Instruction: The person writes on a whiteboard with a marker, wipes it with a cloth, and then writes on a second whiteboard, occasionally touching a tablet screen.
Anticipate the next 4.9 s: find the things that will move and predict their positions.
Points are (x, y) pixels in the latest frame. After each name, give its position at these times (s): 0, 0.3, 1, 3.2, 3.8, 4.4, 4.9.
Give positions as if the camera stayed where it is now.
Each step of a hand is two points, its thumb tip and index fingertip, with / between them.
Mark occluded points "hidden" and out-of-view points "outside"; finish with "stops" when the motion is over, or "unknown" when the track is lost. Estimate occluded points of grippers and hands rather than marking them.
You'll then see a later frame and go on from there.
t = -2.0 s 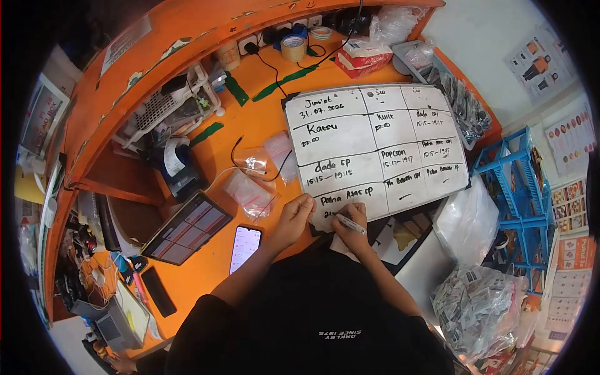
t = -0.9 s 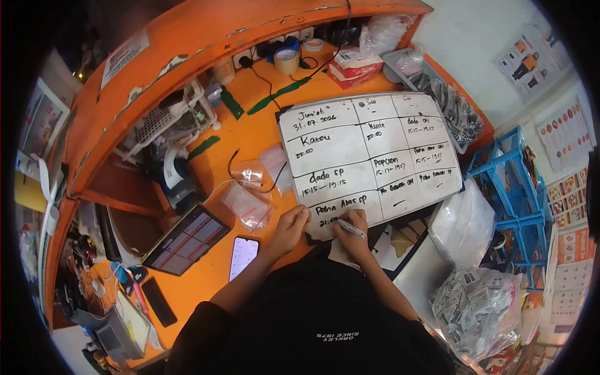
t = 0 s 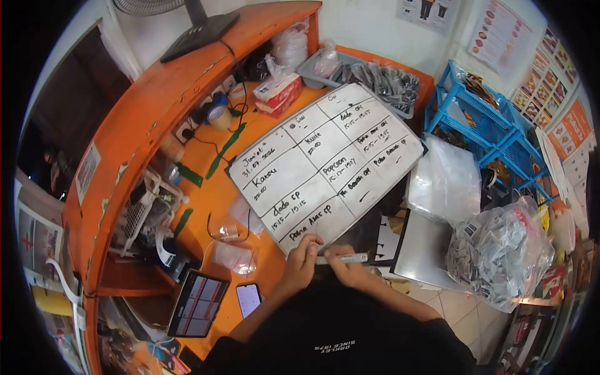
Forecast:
white marker with black cap: (345, 259) (345, 262) (412, 240) (426, 225) (352, 231) (296, 247) (277, 233)
left hand: (314, 242)/(319, 242) (314, 245)/(320, 250) (382, 221)/(379, 231) (420, 230)/(408, 231) (344, 242)/(336, 242) (294, 262)/(295, 268) (272, 238)/(289, 253)
right hand: (328, 254)/(328, 256) (326, 261)/(323, 263) (413, 234)/(403, 241) (436, 217)/(424, 226) (351, 215)/(350, 228) (294, 266)/(300, 266) (308, 259)/(310, 249)

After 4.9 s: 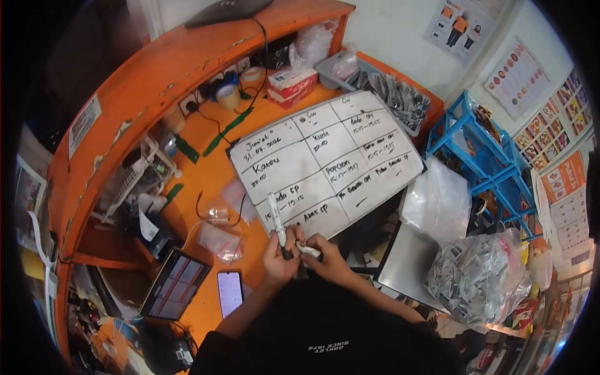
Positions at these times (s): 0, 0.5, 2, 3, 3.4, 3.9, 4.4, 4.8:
white marker with black cap: (278, 223) (242, 213) (247, 214) (250, 211) (251, 209) (248, 211) (246, 215) (249, 211)
small white wiping tissue: (309, 250) (345, 217) (266, 233) (341, 177) (334, 180) (340, 182) (404, 141) (388, 148)
left hand: (272, 227)/(287, 245) (239, 216)/(253, 222) (241, 218)/(254, 216) (245, 213)/(255, 213) (246, 210)/(255, 214) (243, 212)/(253, 210) (241, 213)/(249, 211) (245, 208)/(253, 208)
right hand: (303, 254)/(307, 245) (342, 217)/(344, 208) (276, 228)/(264, 226) (348, 179)/(342, 172) (340, 184)/(333, 176) (351, 181)/(339, 177) (408, 142)/(402, 134) (391, 152)/(386, 144)

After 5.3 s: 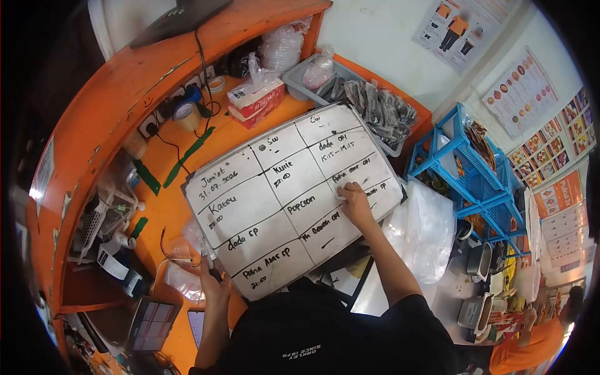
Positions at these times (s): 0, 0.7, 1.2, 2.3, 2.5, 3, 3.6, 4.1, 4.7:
white marker with black cap: (208, 257) (210, 259) (213, 260) (206, 262) (203, 259) (212, 262) (240, 273) (258, 274) (260, 281)
small white wiping tissue: (341, 192) (361, 140) (336, 152) (299, 184) (284, 216) (242, 268) hidden hidden hidden
left hand: (201, 255)/(210, 255) (204, 256)/(211, 256) (205, 254)/(213, 258) (199, 262)/(208, 258) (193, 259)/(206, 257) (201, 261)/(221, 264) (232, 285)/(232, 279) (238, 291)/(233, 284) (242, 297)/(245, 283)
right hand: (348, 196)/(340, 187) (363, 144)/(359, 136) (341, 156)/(335, 148) (299, 184)/(290, 174) (286, 214)/(276, 205) (239, 269)/(235, 260) (240, 274)/(241, 273) (244, 261)/(252, 276) (240, 279)/(246, 290)

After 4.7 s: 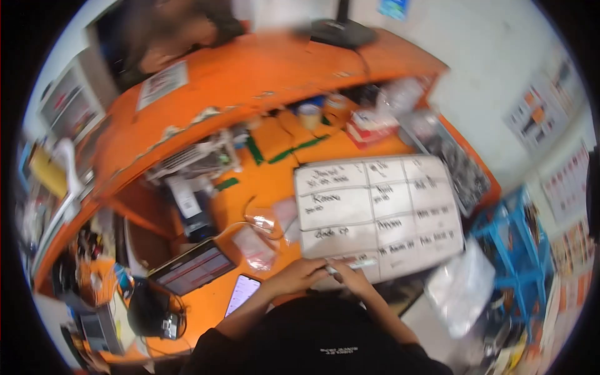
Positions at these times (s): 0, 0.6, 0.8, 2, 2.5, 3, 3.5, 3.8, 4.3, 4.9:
white marker with black cap: (349, 266) (446, 228) (448, 211) (434, 197) (438, 197) (440, 197) (440, 197) (441, 197) (446, 197) (438, 199)
left hand: (327, 273)/(334, 264) (286, 244)/(286, 258) (291, 236)/(297, 244) (294, 244)/(297, 250) stops
right hand: (332, 258)/(330, 271) (456, 221)/(446, 225) (442, 197)/(437, 201) (423, 197)/(425, 194) (427, 196)/(430, 193) (427, 196)/(430, 193) (426, 197)/(429, 194) (428, 196)/(431, 194) (435, 195)/(437, 194) (425, 198)/(427, 195)

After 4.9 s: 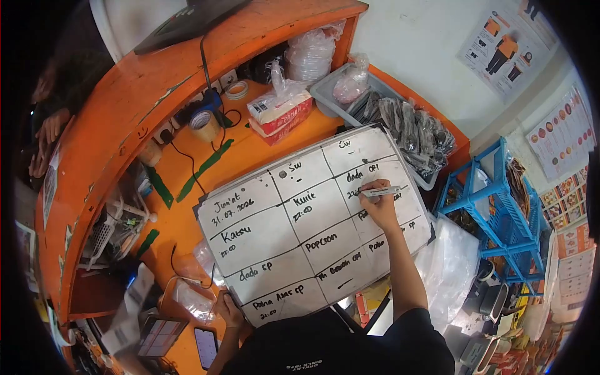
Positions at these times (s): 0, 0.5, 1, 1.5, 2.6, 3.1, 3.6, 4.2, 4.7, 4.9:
white marker with black cap: (381, 191) (403, 178) (404, 177) (409, 176) (412, 174) (268, 298) (239, 349) (233, 348) (236, 349) (238, 347)
left hand: (225, 291)/(230, 295) (225, 291)/(231, 294) (225, 291)/(231, 295) (225, 291)/(231, 295) (225, 292)/(230, 292) (213, 311)/(224, 307) (207, 343)/(221, 346) (185, 347)/(189, 344) (177, 349)/(165, 352) (177, 347)/(162, 349)
right hand: (361, 195)/(365, 190) (384, 177)/(386, 174) (387, 175)/(389, 173) (390, 174)/(393, 172) (396, 171)/(399, 170) (258, 296)/(250, 292) (225, 348)/(233, 346) (225, 347)/(233, 349) (226, 348)/(222, 347) (228, 346)/(224, 345)

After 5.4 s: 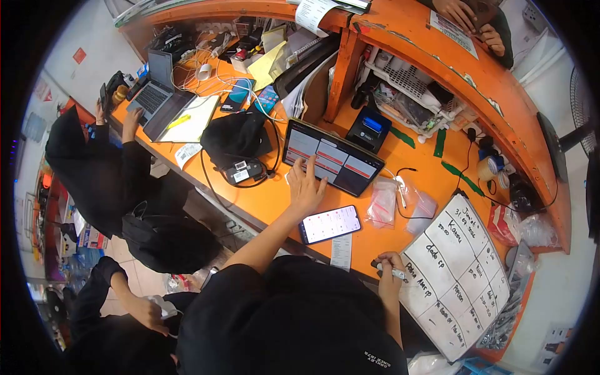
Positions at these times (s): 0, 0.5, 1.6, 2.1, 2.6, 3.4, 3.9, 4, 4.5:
left hand: (324, 177)/(312, 154) (317, 186)/(305, 167) (349, 196)/(339, 178) (314, 184)/(308, 168) (309, 179)/(298, 166) (310, 180)/(299, 166) (312, 174)/(300, 154) (309, 176)/(297, 158) (310, 178)/(303, 156)
right hand: (385, 257)/(380, 256) (386, 259)/(381, 258) (400, 266)/(388, 265) stops

